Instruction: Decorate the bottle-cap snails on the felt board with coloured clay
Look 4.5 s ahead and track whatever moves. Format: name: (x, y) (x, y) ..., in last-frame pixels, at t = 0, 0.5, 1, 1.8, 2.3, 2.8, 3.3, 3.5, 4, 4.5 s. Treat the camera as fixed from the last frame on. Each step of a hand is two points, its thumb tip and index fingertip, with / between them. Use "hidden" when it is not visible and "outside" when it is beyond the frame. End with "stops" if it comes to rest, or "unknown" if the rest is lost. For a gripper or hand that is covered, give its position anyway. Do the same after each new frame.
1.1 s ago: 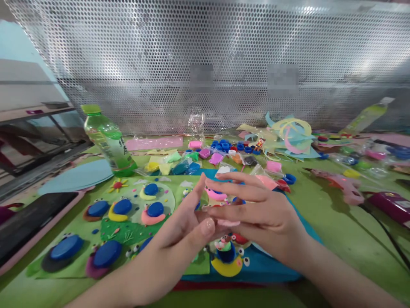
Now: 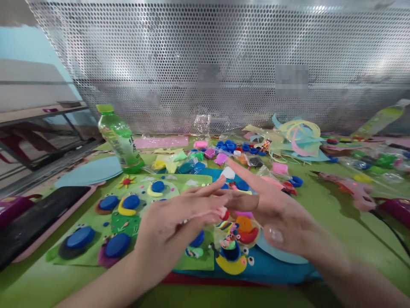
pale pink clay piece: (218, 212) (175, 183) (191, 174) (164, 161) (150, 163) (175, 165) (198, 163) (223, 171) hidden hidden
left hand: (217, 210)/(235, 204) (188, 175)/(188, 199) (197, 172)/(207, 161) (159, 146)/(168, 152) (137, 135)/(147, 167) (176, 157)/(178, 165) (207, 170)/(209, 172) (230, 176)/(234, 172) (274, 169)/(285, 152) (161, 115)/(225, 102)
right hand: (259, 235)/(225, 173) (255, 190)/(236, 157) (257, 169)/(248, 144) (248, 168)/(246, 144) (275, 153)/(271, 135) (274, 155)/(271, 139) (257, 164)/(252, 146) (252, 166)/(246, 149) (305, 115)/(279, 101) (277, 119)/(224, 98)

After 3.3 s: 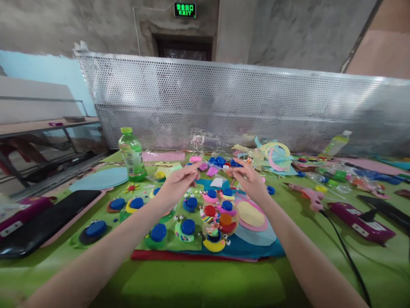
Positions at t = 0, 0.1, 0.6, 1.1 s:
pale pink clay piece: (194, 169) (209, 175) hidden hidden
left hand: (199, 174)/(201, 175) (214, 178)/(216, 175) (232, 169)/(243, 162) (179, 143)/(209, 136)
right hand: (234, 172)/(233, 160) (230, 173)/(228, 163) (253, 143)/(245, 133) (224, 147)/(210, 132)

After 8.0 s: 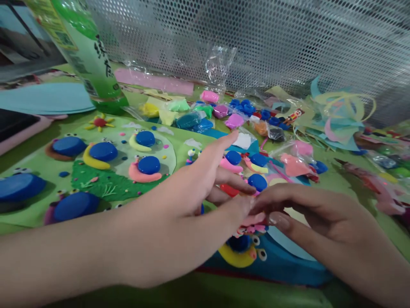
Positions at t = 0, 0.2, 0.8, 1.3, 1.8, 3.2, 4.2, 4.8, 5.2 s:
pale pink clay piece: (254, 219) (254, 220) (255, 218) (257, 217) (258, 217) (262, 218) (263, 215) (262, 220) (260, 220)
left hand: (251, 197)/(242, 134) (252, 246)/(247, 150) (255, 232)/(259, 157) (265, 232)/(255, 150) (262, 228)/(256, 149) (258, 222)/(248, 149) (258, 223)/(252, 153) (260, 228)/(250, 154) (265, 227)/(255, 154)
right hand: (264, 209)/(252, 208) (263, 217)/(251, 211) (262, 213)/(256, 214) (265, 212)/(256, 212) (268, 212)/(259, 216) (278, 214)/(265, 220) (272, 214)/(266, 214) (267, 213)/(261, 218) (266, 207)/(264, 216)

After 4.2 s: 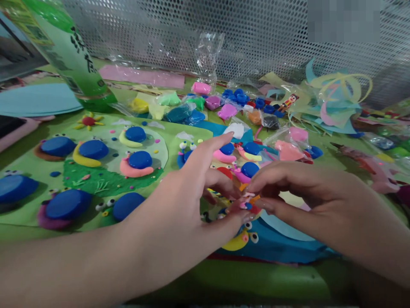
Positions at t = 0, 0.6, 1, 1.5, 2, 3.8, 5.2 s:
right hand: (258, 197)/(252, 198) (254, 197)/(248, 202) (253, 192)/(251, 200) (263, 180)/(254, 178) (268, 177)/(256, 175) unknown

